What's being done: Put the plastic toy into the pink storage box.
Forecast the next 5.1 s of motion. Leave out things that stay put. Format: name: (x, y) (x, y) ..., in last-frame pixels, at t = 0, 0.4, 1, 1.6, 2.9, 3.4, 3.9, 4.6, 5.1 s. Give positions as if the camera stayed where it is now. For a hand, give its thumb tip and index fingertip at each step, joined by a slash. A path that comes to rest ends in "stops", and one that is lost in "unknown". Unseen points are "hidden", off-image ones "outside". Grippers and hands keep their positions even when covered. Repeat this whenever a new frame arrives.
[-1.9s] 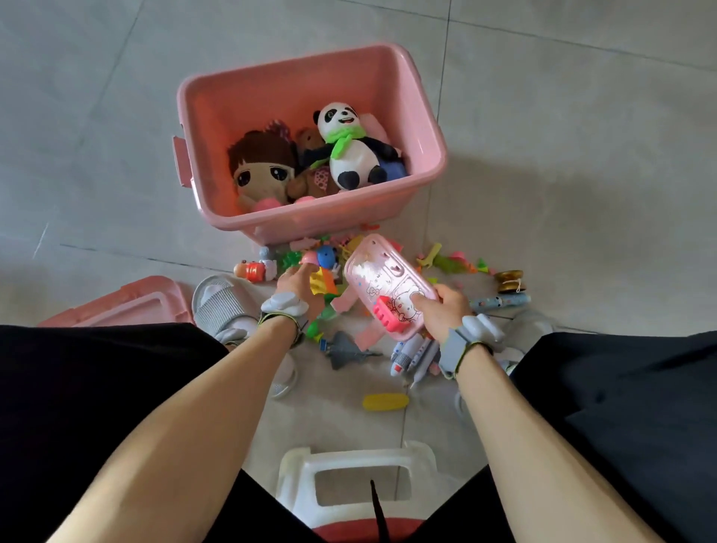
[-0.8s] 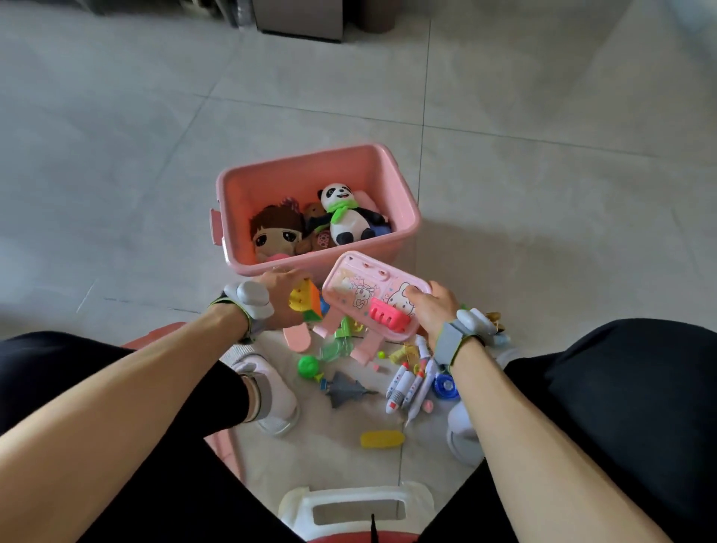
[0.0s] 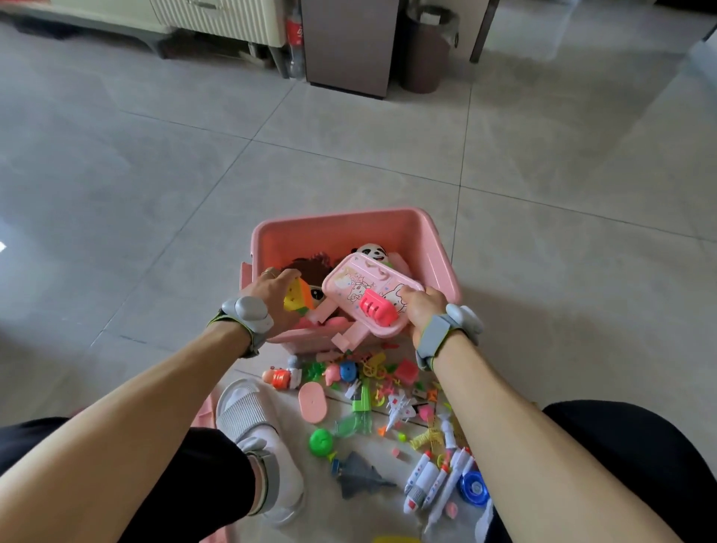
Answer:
pink cartoon toy case: (370, 293) (372, 272) (358, 275) (345, 273) (313, 267) stops
puzzle cube: (297, 296) (301, 293) (322, 310) stops
left hand: (308, 315)/(299, 270) (310, 308)/(298, 274) (314, 313)/(313, 307) (289, 259)/(301, 268) (303, 288)/(296, 297) (328, 323)/(333, 315) (379, 414)/(379, 408) (427, 506)/(423, 492) (440, 488)/(413, 461)
right hand: (396, 288)/(397, 290) (394, 258)/(402, 270) (378, 277)/(376, 275) (371, 284)/(367, 284) (346, 294)/(349, 280) (367, 323)/(367, 320) (417, 428)/(419, 425) (471, 512)/(469, 494) (475, 504)/(477, 493)

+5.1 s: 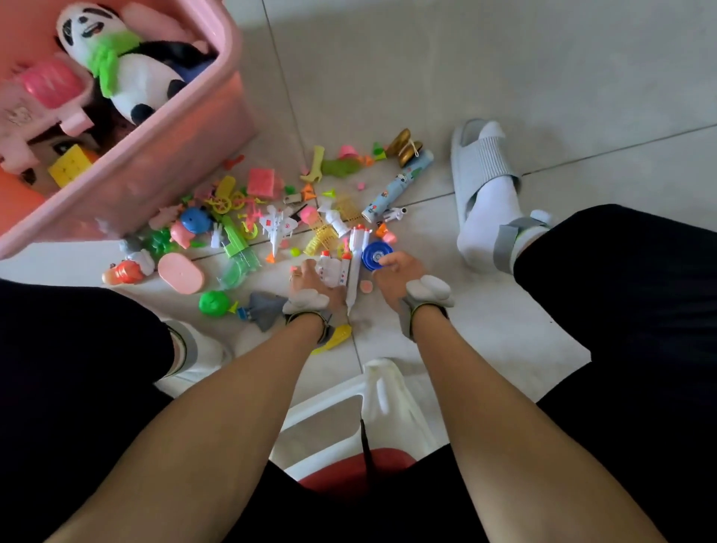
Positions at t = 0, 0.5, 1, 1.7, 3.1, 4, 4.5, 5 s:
white rocket booster section: (332, 270) (327, 268) (310, 277) (289, 267) outside (56, 122) outside hidden
blue yo-yo: (376, 256) (376, 256) (365, 260) (342, 256) outside (108, 47) (70, 106) (57, 140)
left hand: (346, 280)/(316, 269) (348, 281)/(326, 283) (332, 285)/(320, 286) (309, 276)/(303, 275) outside (87, 119)/(85, 152) (2, 172)/(1, 181) (16, 191)/(6, 195)
right hand: (378, 278)/(376, 268) (379, 255)/(387, 256) (378, 258)/(381, 252) (362, 268)/(352, 252) outside outside/(116, 48) (13, 64)/(77, 101) outside/(73, 123)

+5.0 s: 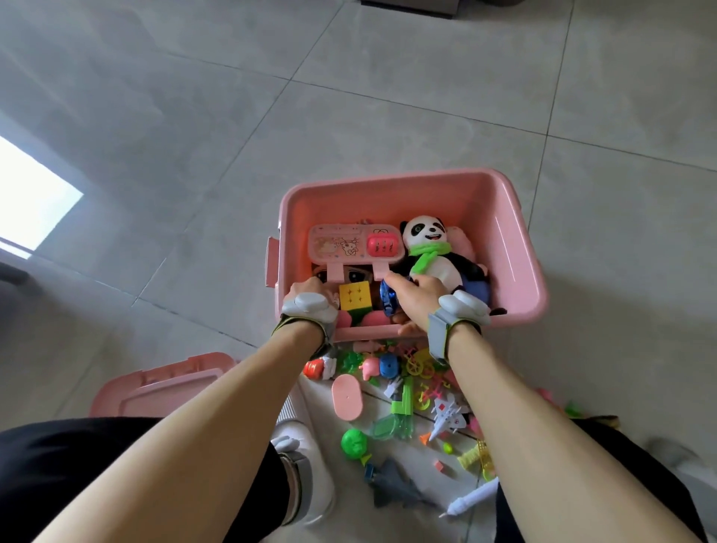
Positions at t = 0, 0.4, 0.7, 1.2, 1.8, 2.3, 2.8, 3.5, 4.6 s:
blue yo-yo: (388, 297) (386, 296) (387, 298) (386, 298) (422, 306) (525, 344) (631, 305) (605, 263) (564, 320)
left hand: (333, 302)/(326, 301) (334, 307)/(311, 286) (328, 309)/(325, 305) (333, 302)/(329, 306) (389, 315)/(404, 289) (526, 393)/(547, 323) (676, 302)/(634, 325) (656, 231)/(636, 280) (569, 328)/(576, 308)
right hand: (383, 273)/(398, 288) (380, 272)/(391, 301) (378, 270)/(395, 294) (383, 271)/(398, 291) (416, 291)/(418, 293) (536, 330)/(507, 342) (692, 394)/(680, 358) (666, 347)/(671, 354) (625, 335)/(623, 327)

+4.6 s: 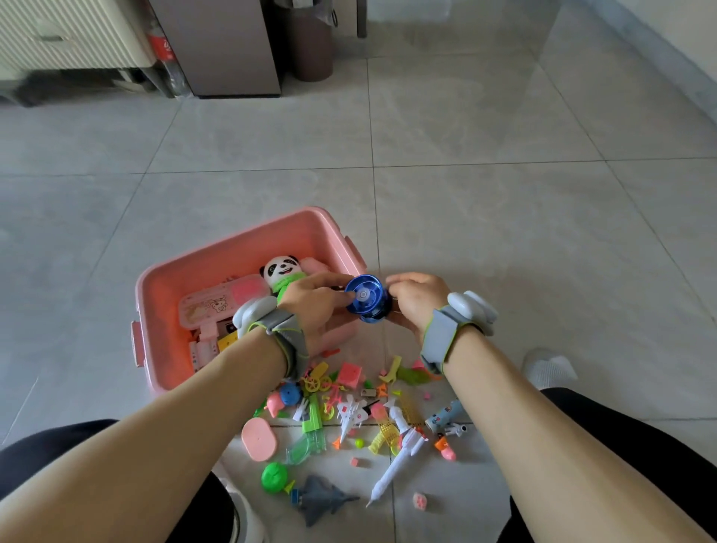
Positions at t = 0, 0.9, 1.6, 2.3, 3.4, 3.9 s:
blue yo-yo: (367, 298) (348, 301) (342, 303) stops
long white toy rocket: (395, 467) (395, 467) (395, 467) (409, 443) (390, 432) (383, 431)
left hand: (352, 301)/(356, 286) (353, 300)/(342, 300) (383, 403)/(389, 405) (403, 475)/(410, 464) (379, 466)/(400, 466) (377, 466)/(389, 460)
right hand: (391, 292)/(381, 288) (373, 288)/(365, 287) (433, 415)/(427, 403) (467, 464)/(471, 468) (438, 468)/(438, 442) (437, 465)/(429, 458)

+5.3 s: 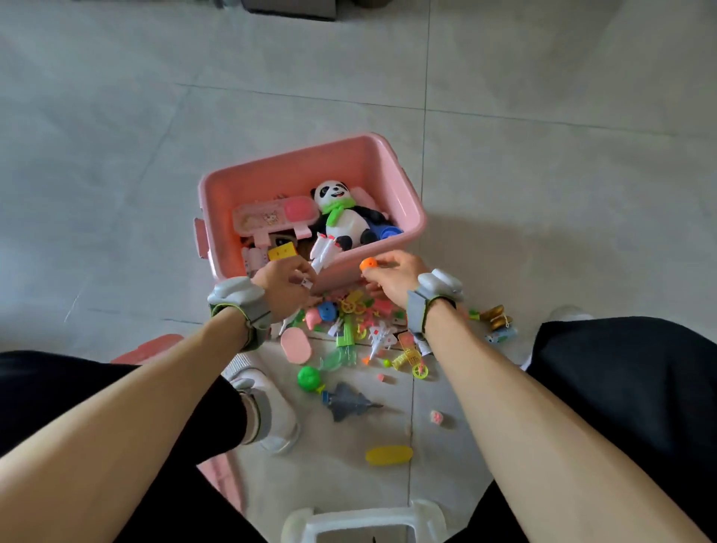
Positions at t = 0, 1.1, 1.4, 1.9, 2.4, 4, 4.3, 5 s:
long white toy rocket: (320, 257) (265, 250) (289, 219) (331, 176) (348, 173) (347, 180) (341, 186) (333, 180)
small pink and orange figure: (369, 265) (303, 259) stops
left hand: (300, 288)/(316, 282) (268, 265)/(274, 254) (282, 238)/(286, 225) (307, 187)/(322, 181) (322, 179)/(330, 184) (320, 178)/(309, 198) (303, 201)/(303, 203) (316, 174)/(312, 187)
right hand: (364, 267)/(371, 263) (333, 244)/(332, 239) (351, 221)/(349, 216) (367, 190)/(361, 189) (357, 197)/(354, 187) unknown

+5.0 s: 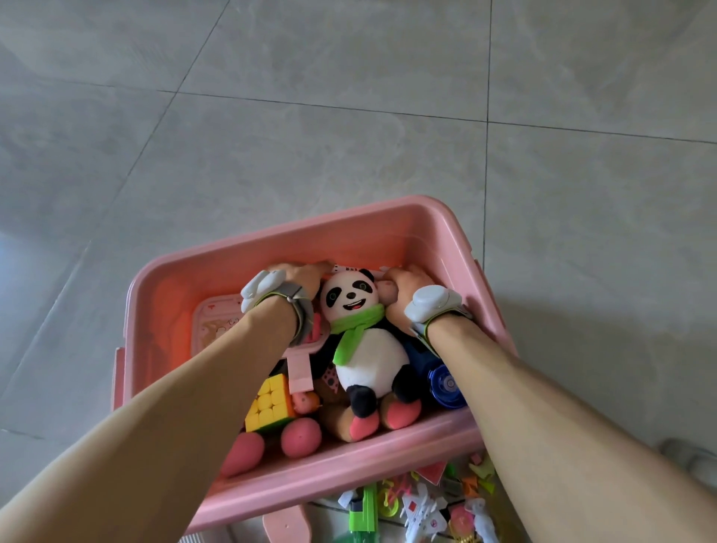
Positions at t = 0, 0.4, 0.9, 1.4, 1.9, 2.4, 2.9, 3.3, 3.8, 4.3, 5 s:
light blue patterned toy tube: (562, 529) (562, 529) (562, 529) (562, 529) (562, 529) (562, 529) (562, 529) (562, 529) (571, 511) (595, 535) outside
white toy with tan panel: (483, 521) (483, 521) (483, 521) (483, 521) (483, 521) (483, 521) (483, 521) (483, 521) (485, 515) (496, 536) outside
left hand: (331, 254)/(322, 276) (347, 263)/(329, 283) (329, 268)/(320, 293) (319, 280)/(316, 290) (404, 413)/(403, 421) outside outside outside/(498, 514) outside/(494, 480) outside/(507, 514) outside
right hand: (388, 301)/(377, 278) (386, 300)/(375, 297) (383, 301)/(386, 286) (385, 289)/(399, 274) (476, 422)/(454, 392) outside outside outside outside outside outside

